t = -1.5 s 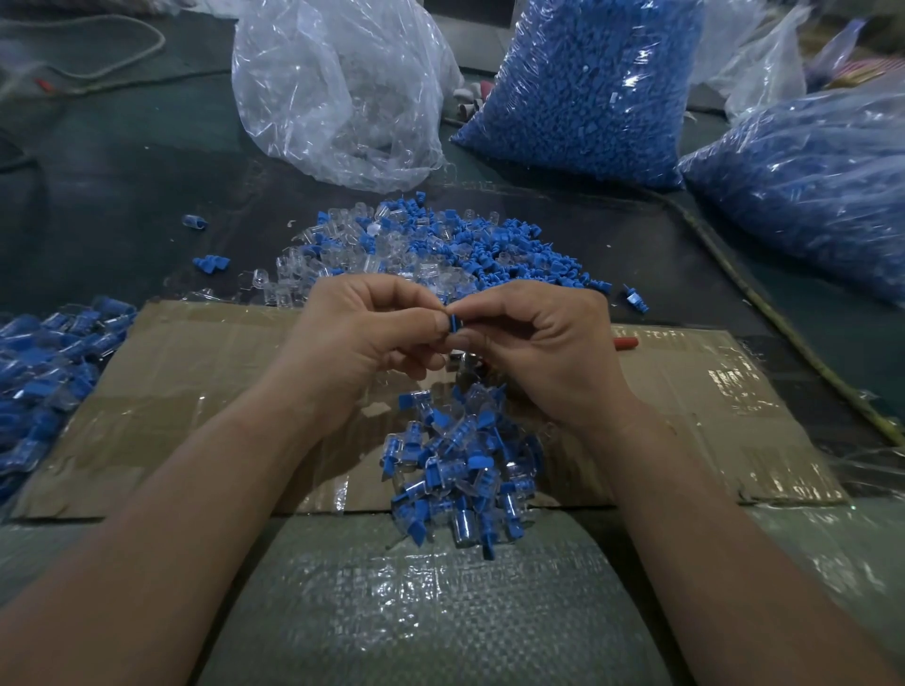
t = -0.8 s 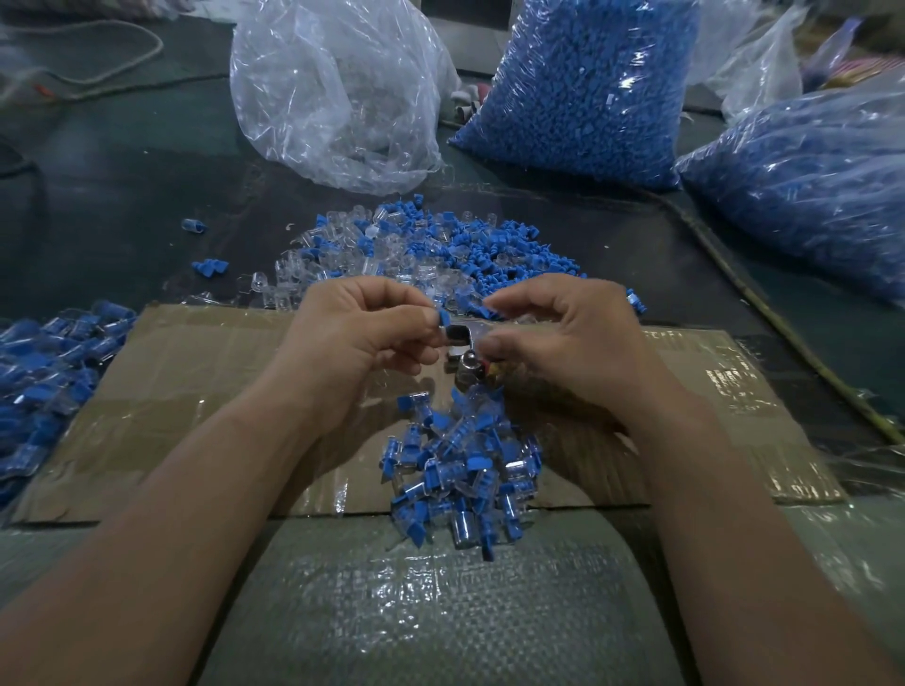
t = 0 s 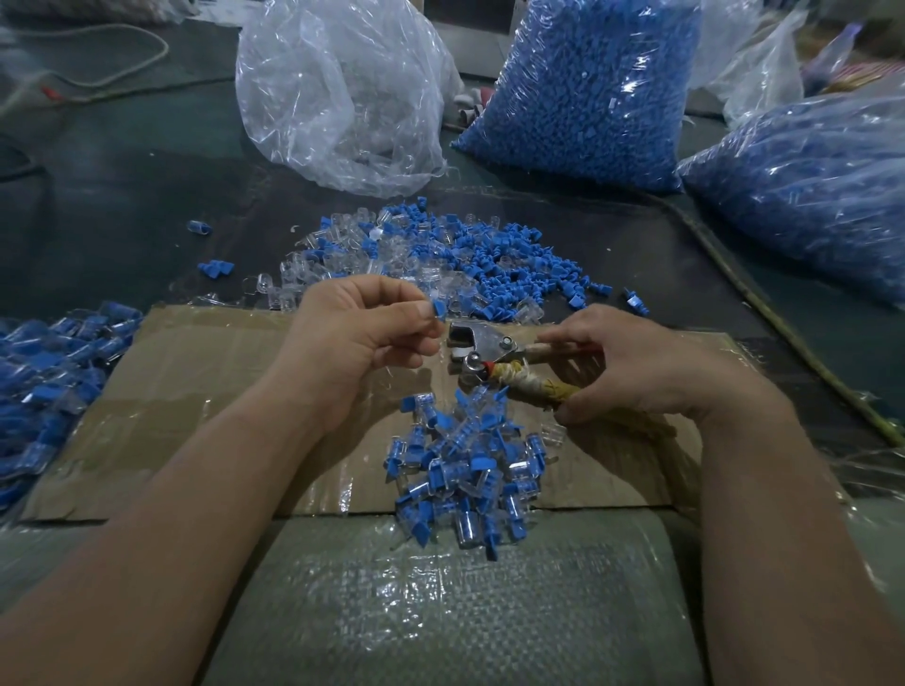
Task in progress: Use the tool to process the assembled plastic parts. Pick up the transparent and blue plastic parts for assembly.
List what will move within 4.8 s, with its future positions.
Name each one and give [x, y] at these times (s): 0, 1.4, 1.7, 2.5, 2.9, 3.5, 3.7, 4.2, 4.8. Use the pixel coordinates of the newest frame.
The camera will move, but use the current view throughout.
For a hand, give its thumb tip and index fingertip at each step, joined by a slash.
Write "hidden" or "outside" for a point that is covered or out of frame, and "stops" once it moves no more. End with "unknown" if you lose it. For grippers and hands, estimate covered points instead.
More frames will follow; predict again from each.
pliers with taped handles: [534, 372] [499, 307] [498, 315] [496, 318] [519, 315] [540, 346] [538, 353] [544, 370] [544, 369]
blue and clear plastic assembly: [438, 307] [419, 277] [420, 280] [415, 281] [404, 279] [478, 392] hidden hidden hidden
left hand: [432, 317]/[431, 312] [422, 281]/[417, 275] [425, 282]/[422, 277] [416, 287]/[417, 284] [400, 284]/[401, 278] [478, 394]/[480, 401] [418, 307]/[425, 314] [370, 307]/[378, 281] [339, 301]/[350, 275]
right hand: [545, 411]/[523, 330] [493, 341]/[496, 309] [492, 346]/[498, 319] [490, 348]/[494, 328] [508, 343]/[511, 314] [514, 385]/[536, 332] [515, 396]/[537, 333] [515, 360]/[517, 337] [516, 343]/[520, 342]

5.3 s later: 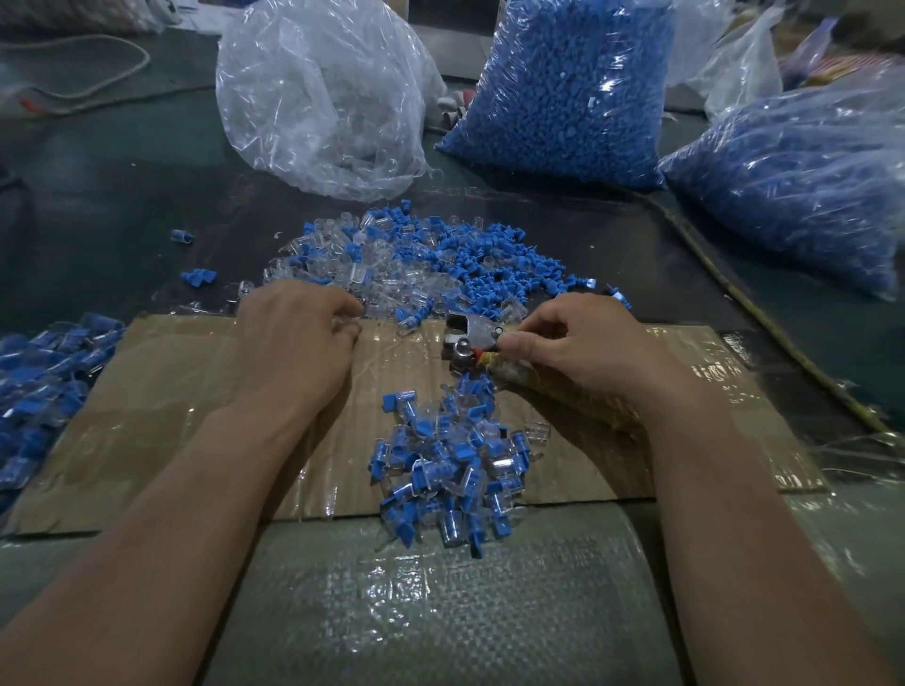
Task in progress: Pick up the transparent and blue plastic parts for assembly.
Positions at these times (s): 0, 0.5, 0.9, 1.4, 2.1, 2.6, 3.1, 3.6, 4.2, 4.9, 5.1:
clear plastic shell: [344, 322] [394, 302] [403, 310] [404, 307] [420, 319] [429, 324] [428, 324] [437, 324] [425, 331] [428, 340] [427, 342]
small blue plastic insert: hidden hidden hidden [559, 283] [451, 303] [442, 319] [439, 322] [448, 318] [433, 331] [433, 340] [434, 342]
left hand: [359, 308]/[359, 290] [393, 298]/[410, 283] [408, 323]/[405, 288] [407, 320]/[407, 293] [430, 337]/[428, 312] [436, 337]/[439, 315] [427, 336]/[437, 319] [434, 339]/[454, 314] [431, 341]/[435, 336] [431, 356]/[435, 347] [427, 354]/[428, 343]
right hand: [490, 336]/[511, 346] [560, 298]/[571, 262] [549, 306]/[543, 306] [544, 284]/[549, 263] [446, 314]/[448, 296] [437, 322]/[443, 316] [427, 339]/[441, 311] [440, 336]/[445, 301] [418, 359]/[418, 324] [427, 351]/[419, 323] [425, 355]/[416, 318]

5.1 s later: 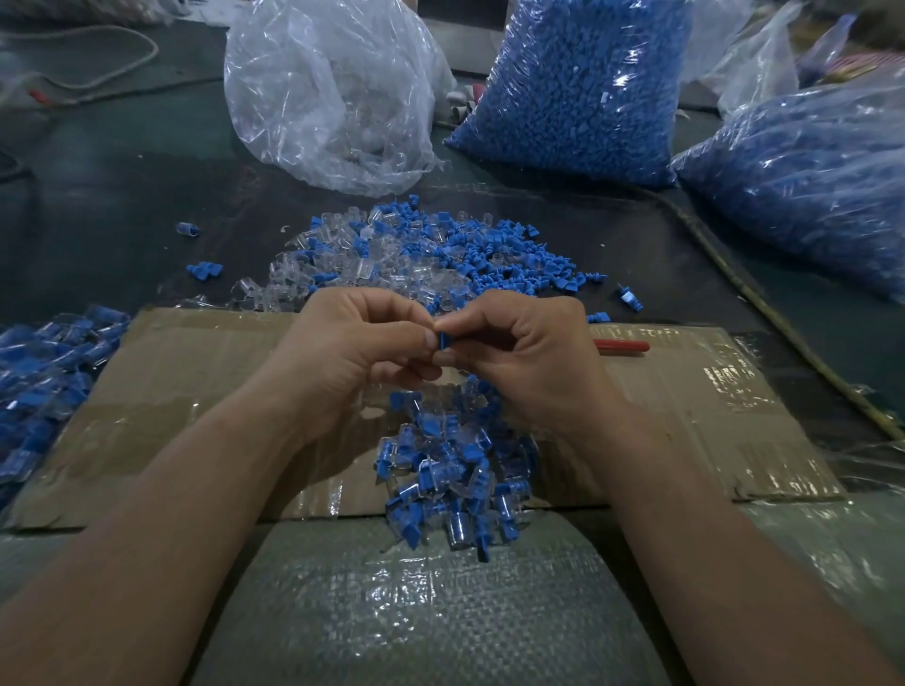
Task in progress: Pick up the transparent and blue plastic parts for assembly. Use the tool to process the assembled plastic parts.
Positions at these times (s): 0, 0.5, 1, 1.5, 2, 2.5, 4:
pliers with taped handles: [617, 347] [617, 347] [531, 366] [529, 337] [496, 300] [482, 313] [507, 302]
clear plastic shell: [436, 339] [424, 321] [421, 316] [419, 312] [400, 285] stops
small blue plastic insert: [443, 339] [431, 318] [428, 312] [424, 308] [403, 278] [398, 273] [401, 280]
left hand: [436, 352]/[436, 341] [426, 334]/[426, 327] [424, 328]/[418, 318] [419, 323]/[416, 314] [407, 294]/[403, 285] [403, 287]/[401, 279] [397, 290]/[397, 283]
right hand: [433, 352]/[425, 315] [512, 345]/[522, 306] [528, 407]/[523, 333] [536, 367]/[534, 356] [510, 338]/[497, 294] [483, 353]/[473, 311] [507, 337]/[496, 288]

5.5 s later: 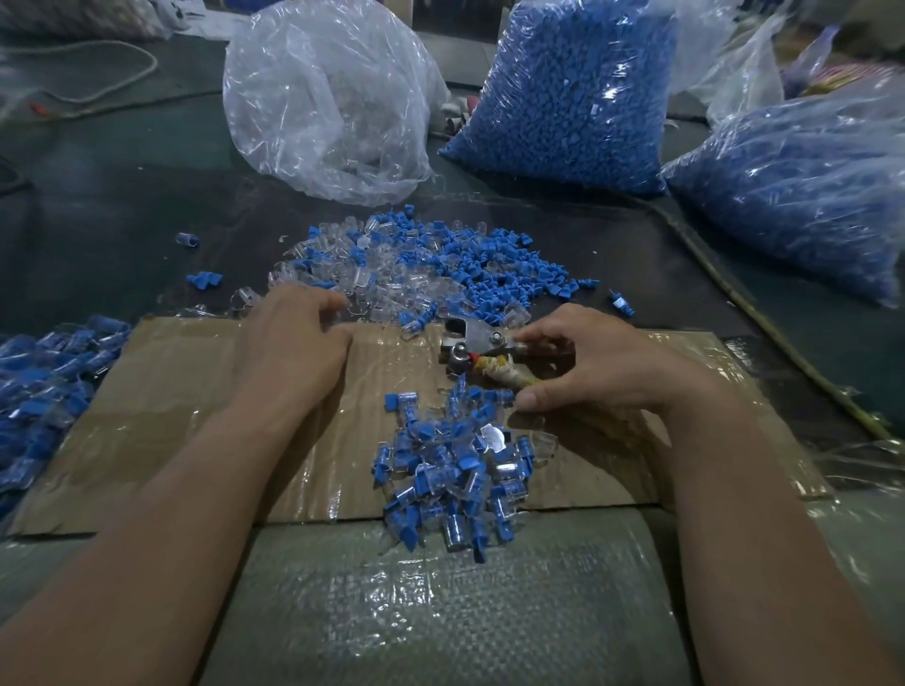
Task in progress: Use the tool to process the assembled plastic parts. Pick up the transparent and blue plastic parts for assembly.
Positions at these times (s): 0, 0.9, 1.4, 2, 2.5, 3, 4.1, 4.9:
clear plastic shell: hidden [386, 312] [388, 311] [390, 313] [392, 314] [399, 310] [422, 323] [422, 326]
small blue plastic insert: hidden hidden hidden hidden hidden [548, 281] [432, 319] [430, 324]
left hand: [348, 315]/[341, 288] [387, 315]/[396, 300] [385, 316]/[398, 301] [388, 317]/[401, 302] [389, 318]/[400, 305] [398, 317]/[399, 306] [436, 333]/[436, 316] [425, 333]/[424, 323]
right hand: [509, 399]/[497, 333] [555, 292]/[552, 260] [577, 312]/[552, 297] [551, 313]/[552, 288] [552, 314]/[547, 289] [542, 280]/[540, 270] [423, 326]/[432, 317] [422, 347]/[415, 294]

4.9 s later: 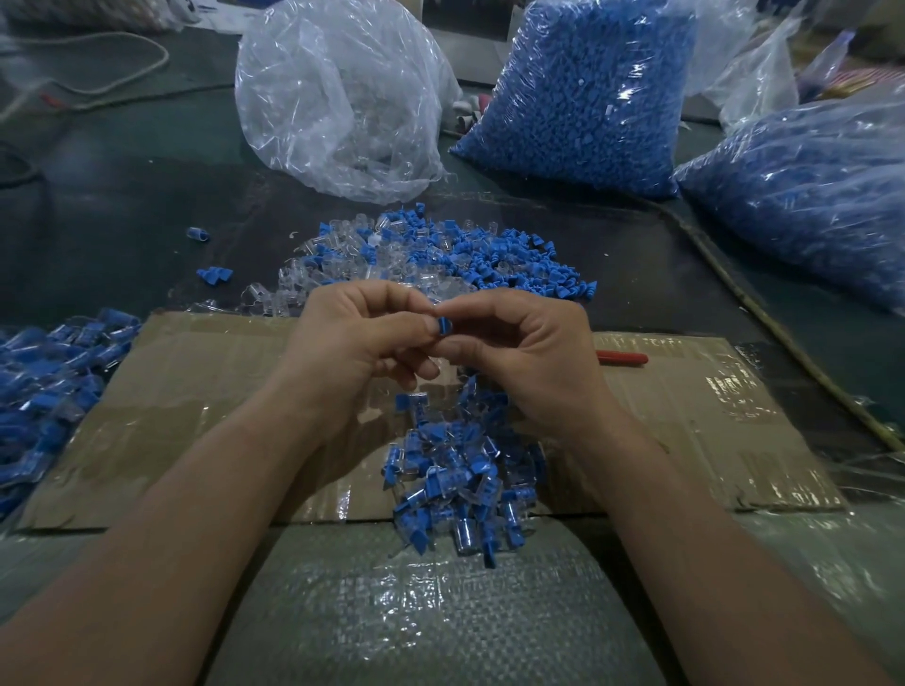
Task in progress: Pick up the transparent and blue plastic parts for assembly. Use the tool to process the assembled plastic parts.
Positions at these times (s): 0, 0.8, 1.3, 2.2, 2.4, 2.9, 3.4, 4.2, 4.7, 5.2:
pliers with taped handles: [617, 358] [617, 358] [617, 358] [617, 358] [534, 372] [531, 356] [522, 291] [488, 321] stops
clear plastic shell: [436, 327] [440, 335] [444, 335] [430, 322] [430, 323] [428, 319] [409, 298] [406, 287] [400, 291] [399, 292]
small blue plastic insert: [444, 325] [447, 335] [451, 334] [437, 319] [437, 320] [434, 316] [413, 291] [407, 282] [399, 287] [397, 288]
left hand: [439, 334]/[438, 324] [447, 350]/[446, 340] [447, 346]/[451, 336] [432, 333]/[429, 325] [432, 334]/[429, 326] [429, 329]/[429, 319] [412, 305]/[409, 296] [407, 290]/[408, 284] stops
right hand: [435, 348]/[429, 295] [446, 339]/[436, 308] [454, 332]/[440, 304] [540, 396]/[530, 318] [537, 426]/[527, 334] [536, 382]/[528, 355] [531, 333]/[522, 289] [488, 365]/[487, 322] [476, 363]/[479, 327] [479, 365]/[484, 332]

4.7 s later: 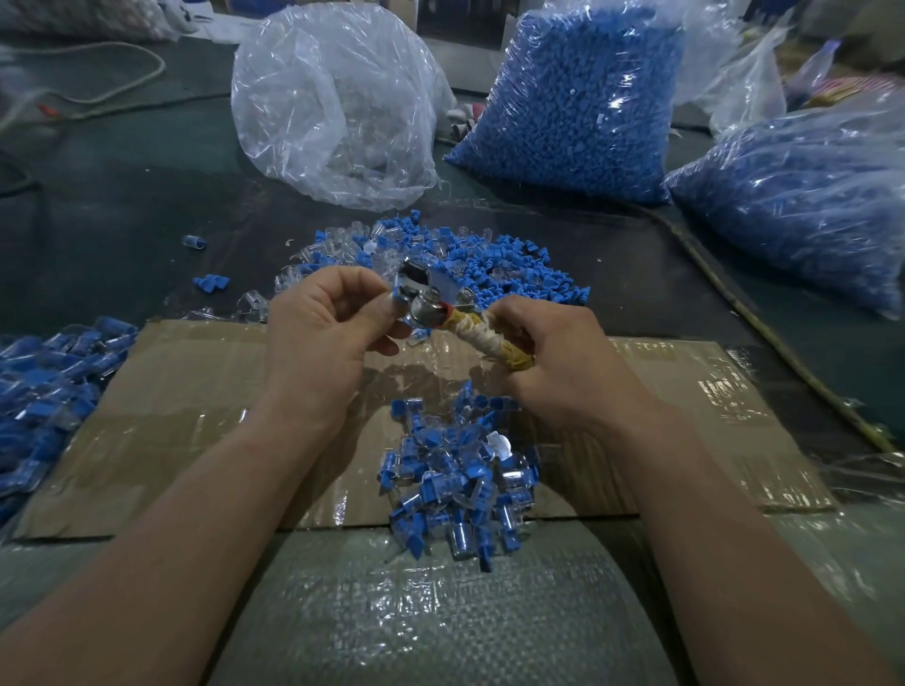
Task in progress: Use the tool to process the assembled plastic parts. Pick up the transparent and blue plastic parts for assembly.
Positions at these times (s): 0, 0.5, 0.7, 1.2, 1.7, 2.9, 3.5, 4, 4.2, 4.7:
pliers with taped handles: [484, 332] [480, 334] [481, 333] [516, 339] [515, 361] [524, 377] stops
clear plastic shell: [396, 298] [394, 300] [397, 298] [447, 351] hidden hidden hidden hidden hidden hidden
small blue plastic insert: [394, 294] [393, 295] [397, 293] [455, 351] hidden hidden hidden hidden hidden hidden
clear plastic shell: hidden hidden hidden hidden hidden hidden [404, 324] [422, 343] [427, 341] [435, 336]
small blue plastic insert: hidden hidden hidden hidden hidden hidden hidden [532, 297] [484, 308] [444, 320]
left hand: [399, 299]/[401, 295] [399, 299]/[398, 295] [397, 301]/[399, 296] [442, 358]/[449, 349] [445, 351]/[448, 367] [374, 313]/[371, 306] [401, 321]/[411, 311] [414, 351]/[412, 346] [426, 360]/[426, 334] [442, 353]/[443, 326]
right hand: [472, 368]/[474, 333] [474, 370]/[479, 338] [477, 367]/[470, 322] [498, 369]/[509, 315] [499, 401]/[504, 326] [595, 298]/[584, 302] [566, 321]/[551, 306] [532, 306]/[522, 282] [475, 323]/[474, 296] [445, 337]/[436, 314]

